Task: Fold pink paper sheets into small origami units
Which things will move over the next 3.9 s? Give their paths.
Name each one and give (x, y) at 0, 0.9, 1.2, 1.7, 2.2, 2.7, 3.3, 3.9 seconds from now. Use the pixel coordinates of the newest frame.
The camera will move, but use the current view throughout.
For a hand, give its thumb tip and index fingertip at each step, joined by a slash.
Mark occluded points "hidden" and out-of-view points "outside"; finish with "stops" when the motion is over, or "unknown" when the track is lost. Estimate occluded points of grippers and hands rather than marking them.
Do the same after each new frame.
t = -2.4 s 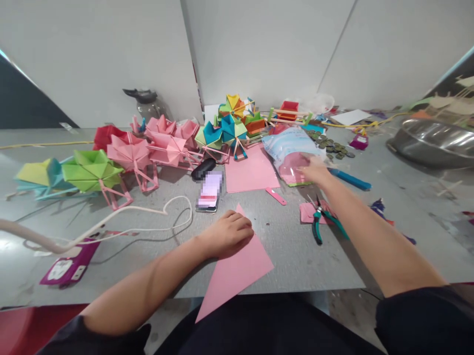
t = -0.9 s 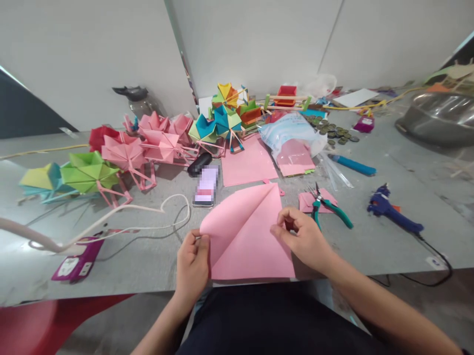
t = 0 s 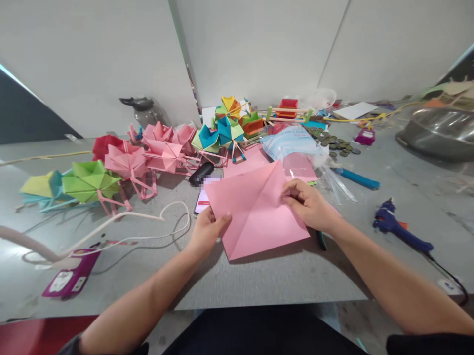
pink paper sheet: (256, 211) (254, 214) (258, 222) (263, 229) (256, 259) (242, 228) (247, 230) (254, 249)
right hand: (279, 200)/(283, 194) (274, 204)/(278, 209) (279, 202)/(278, 202) (290, 209)/(294, 213) (265, 210)/(258, 210) (246, 239)/(246, 211) (249, 232)/(247, 220) (261, 212)/(273, 227)

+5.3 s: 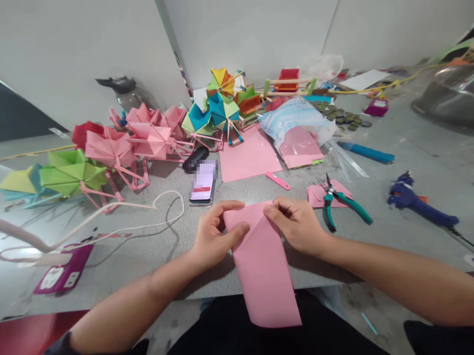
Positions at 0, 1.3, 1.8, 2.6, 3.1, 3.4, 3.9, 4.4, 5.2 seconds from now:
pink paper sheet: (261, 262) (258, 263) (261, 269) (257, 254) (254, 245) (255, 246) (253, 247) (268, 257) (271, 249)
left hand: (246, 225)/(241, 209) (246, 226)/(241, 211) (232, 210)/(233, 199) (238, 207)/(236, 211) (239, 204)/(241, 210) (235, 203)/(239, 209) (227, 197)/(225, 209) (239, 212)/(235, 204) (239, 226)/(244, 222)
right hand: (261, 207)/(277, 224) (261, 209)/(281, 230) (264, 211)/(286, 230) (257, 211)/(272, 224) (257, 210)/(270, 221) (257, 209)/(270, 220) (255, 212)/(268, 225) (255, 217)/(269, 226) (262, 232)/(267, 236)

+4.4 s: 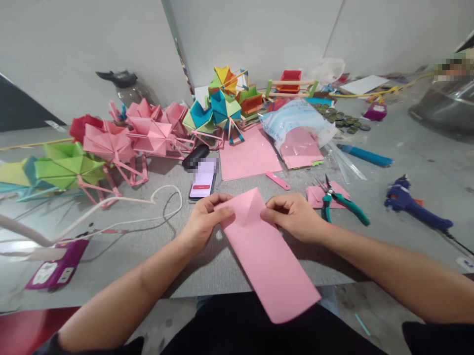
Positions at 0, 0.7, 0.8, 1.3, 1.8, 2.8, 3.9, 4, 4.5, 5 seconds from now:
pink paper sheet: (267, 255) (269, 248) (271, 255) (254, 199) (267, 219) (257, 255) (248, 257) (248, 256) (253, 237) (253, 232)
left hand: (239, 210)/(235, 202) (238, 224)/(244, 220) (242, 233)/(252, 227) (229, 200)/(231, 197) (253, 233)/(249, 225) (250, 214)/(253, 225) (239, 208)/(242, 221) (239, 207)/(241, 222) (250, 214)/(250, 218) (244, 210)/(248, 218)
right hand: (255, 216)/(268, 225) (261, 231)/(266, 235) (261, 238)/(265, 243) (294, 169)/(313, 143) (264, 197)/(269, 190) (255, 209)/(257, 213) (266, 199)/(271, 219) (266, 197)/(276, 219) (273, 188)/(286, 212) (257, 204)/(266, 217)

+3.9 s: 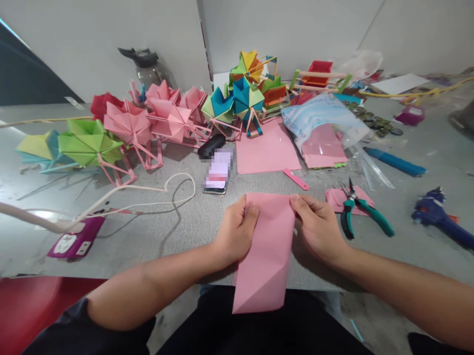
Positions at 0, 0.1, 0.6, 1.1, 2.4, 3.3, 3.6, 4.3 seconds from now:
pink paper sheet: (264, 252) (265, 252) (270, 234) (270, 228) (268, 232) (264, 226) (262, 223) (258, 214)
left hand: (258, 202)/(259, 216) (258, 201)/(258, 216) (269, 210)/(266, 214) (263, 205)/(264, 213) (265, 210)/(266, 208) (260, 204)/(263, 202) (259, 202)/(261, 199) (252, 196)/(254, 198)
right hand: (289, 195)/(290, 217) (290, 193)/(295, 218) (299, 185)/(308, 212) (280, 200)/(285, 214) unknown

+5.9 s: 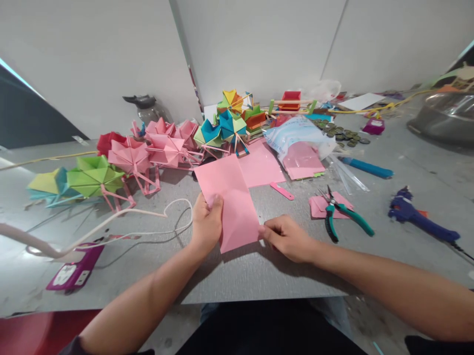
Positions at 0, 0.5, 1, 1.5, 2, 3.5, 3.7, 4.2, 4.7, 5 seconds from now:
pink paper sheet: (230, 203) (260, 218) (257, 233) (257, 236) (260, 251) (261, 234) (261, 234) (261, 236) (255, 222) (261, 224)
left hand: (222, 194)/(221, 198) (250, 214)/(245, 216) (249, 214)/(246, 215) (251, 215)/(247, 219) (243, 218)/(246, 216) (252, 223)/(246, 231) (251, 225)/(245, 231) (252, 227)/(249, 224) (250, 219)/(246, 212) (247, 242)/(254, 211)
right hand: (253, 227)/(271, 246) (263, 209)/(264, 214) (263, 210)/(262, 220) (262, 217)/(256, 211) (269, 215)/(264, 217) (264, 215)/(263, 217) (263, 213)/(267, 221) (265, 216)/(265, 219) (265, 213)/(269, 207) (275, 210)/(270, 212)

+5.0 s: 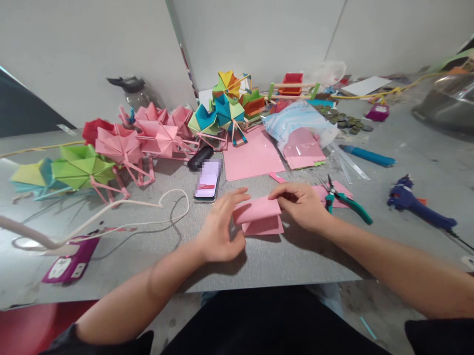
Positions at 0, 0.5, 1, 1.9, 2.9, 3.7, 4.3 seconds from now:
pink paper sheet: (259, 215) (253, 227) (255, 237) (253, 233) (252, 241) stops
left hand: (244, 233)/(251, 201) (267, 249)/(259, 202) (271, 276)/(267, 214) (267, 251)/(267, 229) (261, 238)/(262, 233) (261, 246)/(265, 227) (250, 230)/(267, 222)
right hand: (273, 200)/(268, 202) (268, 212)/(259, 206) (267, 237)/(259, 239) (266, 245)/(268, 242) (262, 245)/(263, 235) (266, 234)/(266, 236) (266, 227)/(264, 223)

